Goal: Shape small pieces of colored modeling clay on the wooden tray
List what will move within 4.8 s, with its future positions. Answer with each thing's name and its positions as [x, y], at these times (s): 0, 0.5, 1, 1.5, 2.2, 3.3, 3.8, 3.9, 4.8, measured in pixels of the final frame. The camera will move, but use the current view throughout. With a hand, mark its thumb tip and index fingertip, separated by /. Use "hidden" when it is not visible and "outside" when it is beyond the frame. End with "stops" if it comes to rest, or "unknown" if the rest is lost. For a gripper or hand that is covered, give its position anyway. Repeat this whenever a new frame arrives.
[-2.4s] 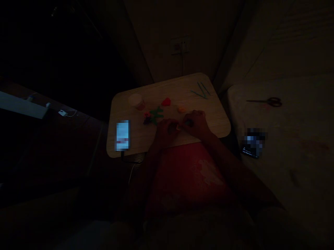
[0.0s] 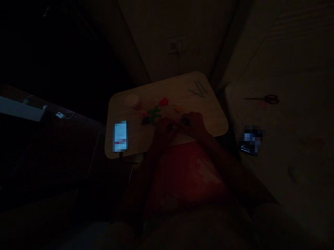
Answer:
right hand: [177, 121]/[180, 122] [179, 121]/[180, 122] [183, 123]/[183, 123] [181, 128]/[181, 125] [179, 128]/[179, 128] [180, 129]/[182, 129] [185, 123]/[182, 122] [186, 121]/[183, 122] [177, 123]/[184, 127]

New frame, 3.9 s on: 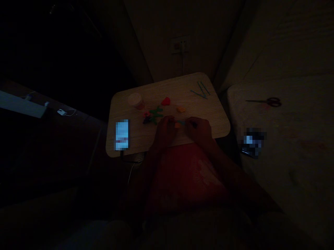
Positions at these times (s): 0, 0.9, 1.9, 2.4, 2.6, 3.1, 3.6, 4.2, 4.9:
left hand: [177, 127]/[174, 119] [179, 128]/[176, 119] [178, 129]/[176, 118] [178, 128]/[177, 119] [177, 128]/[177, 118] [177, 129]/[178, 121] [178, 130]/[178, 121] [177, 130]/[177, 121] [176, 129]/[175, 126]
right hand: [187, 122]/[184, 123] [178, 123]/[186, 127] [179, 119]/[184, 123] [179, 119]/[184, 124] [181, 117]/[184, 123] [180, 120]/[183, 125] [181, 121]/[185, 125] [175, 124]/[181, 127] [182, 118]/[185, 123]

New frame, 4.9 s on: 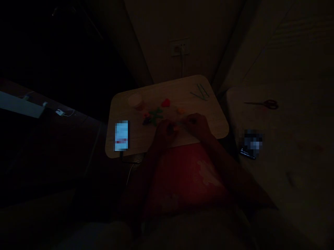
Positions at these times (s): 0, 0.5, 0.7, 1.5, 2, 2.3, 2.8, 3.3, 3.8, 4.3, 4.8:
light blue plastic sculpting tool: hidden hidden hidden hidden hidden hidden hidden [182, 122] [186, 119] [189, 116] [190, 116]
small orange clay piece: [176, 128] [179, 129] [178, 128] [180, 127] [180, 127] [179, 128] [179, 128] [180, 128] [178, 127] [177, 121] [178, 117]
left hand: [176, 130]/[175, 127] [181, 130]/[180, 126] [180, 130]/[180, 126] [182, 129]/[180, 125] [181, 129]/[179, 125] [181, 129]/[179, 126] [181, 129]/[178, 125] [180, 129]/[178, 126] [180, 128]/[178, 124] [178, 122]/[177, 118] [178, 121]/[177, 116]
right hand: [182, 119]/[185, 124] [181, 124]/[186, 128] [181, 123]/[186, 127] [181, 122]/[184, 124] [181, 121]/[184, 123] [181, 122]/[185, 125] [181, 120]/[185, 123] [182, 120]/[185, 124] [177, 119]/[184, 126] [194, 112]/[195, 118] [196, 112]/[195, 113]

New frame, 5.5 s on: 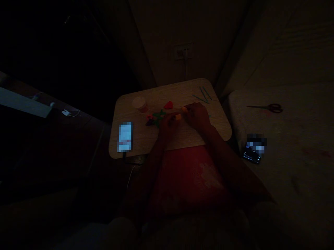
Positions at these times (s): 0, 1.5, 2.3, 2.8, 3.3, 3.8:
small orange clay piece: [178, 117] [180, 123] [180, 123] [180, 127] [180, 127] [182, 129]
small orange clay lump: [185, 110] [189, 111] [182, 121] [182, 124] [182, 127] [184, 128]
left hand: [177, 120]/[179, 114] [181, 124]/[184, 122] [182, 124]/[183, 118] [183, 127]/[184, 128] [180, 127]/[183, 130] [182, 127]/[186, 130]
right hand: [184, 110]/[183, 109] [190, 112]/[188, 116] [181, 121]/[177, 126] [181, 124]/[187, 132] [182, 127]/[185, 134] [179, 128]/[181, 132]

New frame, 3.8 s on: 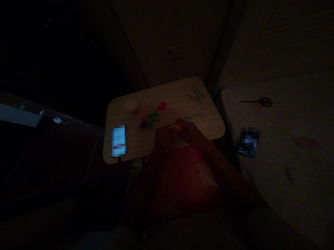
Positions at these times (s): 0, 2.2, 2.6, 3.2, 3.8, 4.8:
left hand: [176, 127]/[181, 130] [177, 127]/[177, 136] [173, 128]/[176, 137] [178, 132]/[186, 124] [177, 133]/[181, 120] [172, 134]/[179, 126]
right hand: [173, 129]/[175, 132] [175, 131]/[174, 135] [174, 127]/[176, 136] [177, 127]/[176, 138] stops

